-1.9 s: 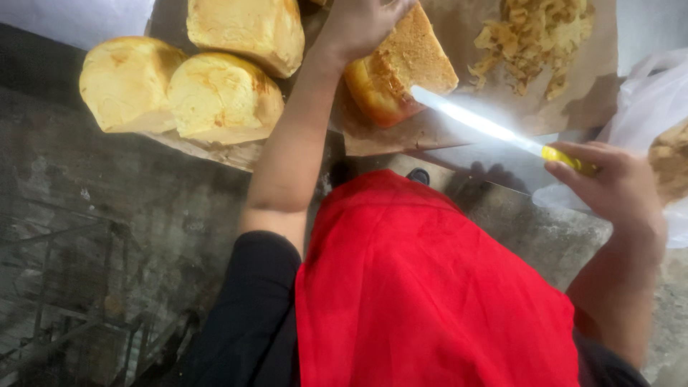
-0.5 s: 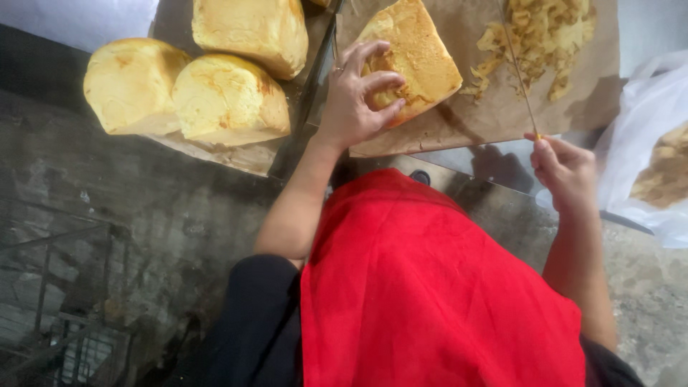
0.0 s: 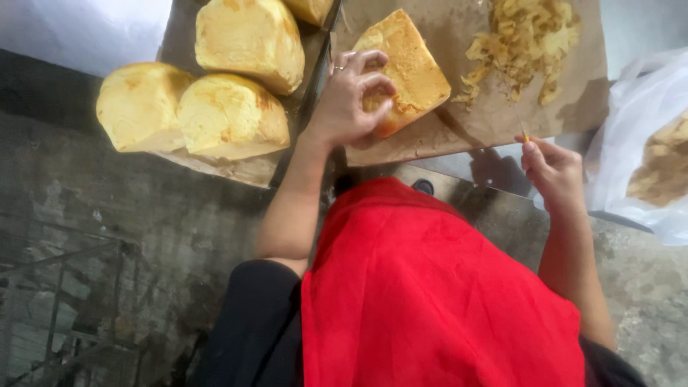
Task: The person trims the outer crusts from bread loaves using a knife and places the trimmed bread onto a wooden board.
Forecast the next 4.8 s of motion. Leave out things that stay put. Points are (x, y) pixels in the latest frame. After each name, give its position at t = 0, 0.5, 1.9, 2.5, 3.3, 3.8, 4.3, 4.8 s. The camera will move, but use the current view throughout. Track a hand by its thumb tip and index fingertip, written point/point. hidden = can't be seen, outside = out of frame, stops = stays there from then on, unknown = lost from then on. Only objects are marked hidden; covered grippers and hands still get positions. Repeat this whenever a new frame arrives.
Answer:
long knife with yellow and green handle: (520, 120) (519, 124) (456, 82) (478, 85) (470, 79) stops
golden bread loaf: (398, 73) (399, 71) (390, 78) (384, 89) (361, 133) (372, 107) (366, 101) (369, 101)
left hand: (389, 101)/(387, 93) (389, 94)/(387, 90) (377, 83)/(367, 31) (370, 67)/(371, 35) (364, 193)/(301, 121) (378, 153)/(313, 97) stops
right hand: (528, 144)/(521, 139) (524, 145)/(517, 140) (482, 106)/(495, 88) (456, 90)/(467, 67) (451, 112)/(446, 103) (429, 102)/(426, 93) (378, 142)/(376, 134) (473, 72)/(478, 62)

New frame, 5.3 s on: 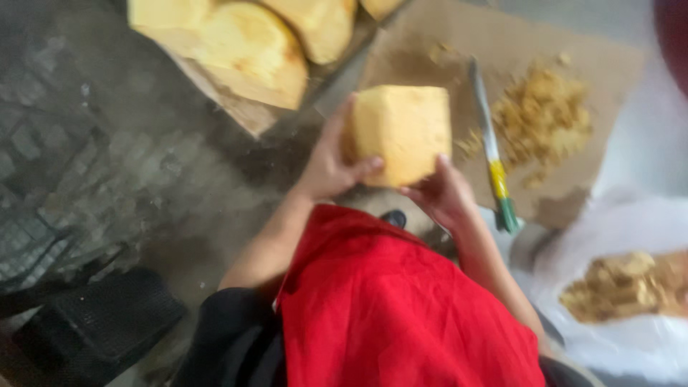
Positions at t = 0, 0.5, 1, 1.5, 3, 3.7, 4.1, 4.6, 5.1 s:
long knife with yellow and green handle: (490, 145) (490, 145) (490, 145) (490, 145) (516, 185) (474, 166) (493, 184) (502, 181) (516, 202)
golden bread loaf: (398, 134) outside outside outside stops
golden bread loaf: (382, 6) (382, 6) (382, 6) outside (430, 136) (425, 152) (429, 154) (430, 159) (431, 160)
left hand: (377, 158)/(348, 95) outside outside outside (391, 130)/(397, 88) (414, 130)/(423, 103) (414, 133)/(427, 112) stops
right hand: (434, 154)/(411, 152) outside (383, 4)/outside (462, 11)/outside (514, 224)/(536, 212) (487, 202)/(504, 182) (502, 215)/(519, 198) (510, 210)/(528, 191) (518, 238)/(533, 225)

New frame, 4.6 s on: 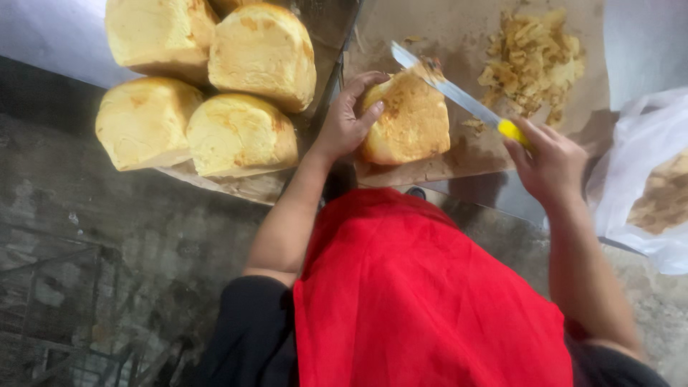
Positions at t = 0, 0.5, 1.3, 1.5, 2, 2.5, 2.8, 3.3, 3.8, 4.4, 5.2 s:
long knife with yellow and green handle: (480, 112) (502, 126) (502, 31) (531, 40) (441, 107) (469, 113) (497, 125) (507, 128) (491, 110) (463, 119) (481, 118)
golden bread loaf: (405, 117) (406, 116) (411, 118) (402, 92) (394, 80) (394, 83) (394, 81) (439, 153) (445, 140) (381, 107) (381, 109)
left hand: (379, 106)/(384, 79) (379, 106)/(385, 80) (399, 168)/(386, 91) (400, 137)/(368, 67) (397, 109)/(349, 48) (397, 114)/(352, 53) (396, 118)/(350, 54) (425, 185)/(393, 113) (410, 114)/(398, 87) (355, 91)/(355, 59) (353, 96)/(359, 67)
right hand: (499, 135)/(508, 110) (517, 157)/(526, 140) (463, 46)/(457, 55) (499, 48)/(509, 43) (466, 135)/(476, 116) (491, 143)/(505, 127) (493, 144)/(494, 137) (478, 164)/(480, 163) (509, 135)/(506, 141) (484, 139)/(495, 121) (499, 143)/(504, 128)

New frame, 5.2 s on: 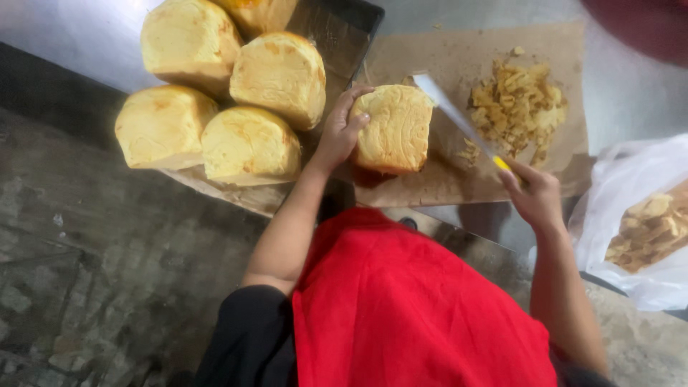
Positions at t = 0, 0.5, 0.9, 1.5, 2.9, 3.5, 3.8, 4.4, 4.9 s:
long knife with yellow and green handle: (482, 143) (447, 80) (515, 88) (430, 130) (451, 134) (472, 104) (490, 92) (495, 95) (501, 104)
golden bread loaf: (391, 129) (401, 143) (402, 115) (398, 113) (401, 116) (406, 119) (404, 121) (365, 156) (382, 162)
left hand: (365, 117)/(372, 91) (388, 160)/(381, 104) (399, 162)/(361, 92) (398, 137)/(356, 90) (398, 143)/(363, 102) (411, 150)/(379, 67) (401, 155)/(384, 78) (364, 214)/(303, 147) (382, 216)/(329, 149)
right hand: (498, 168)/(502, 154) (428, 102)/(430, 100) (491, 98)/(502, 83) (457, 158)/(463, 142) (474, 167)/(480, 156) (431, 145)/(443, 119) (437, 120)/(438, 117) (502, 129)/(515, 115) (427, 157)/(396, 165)

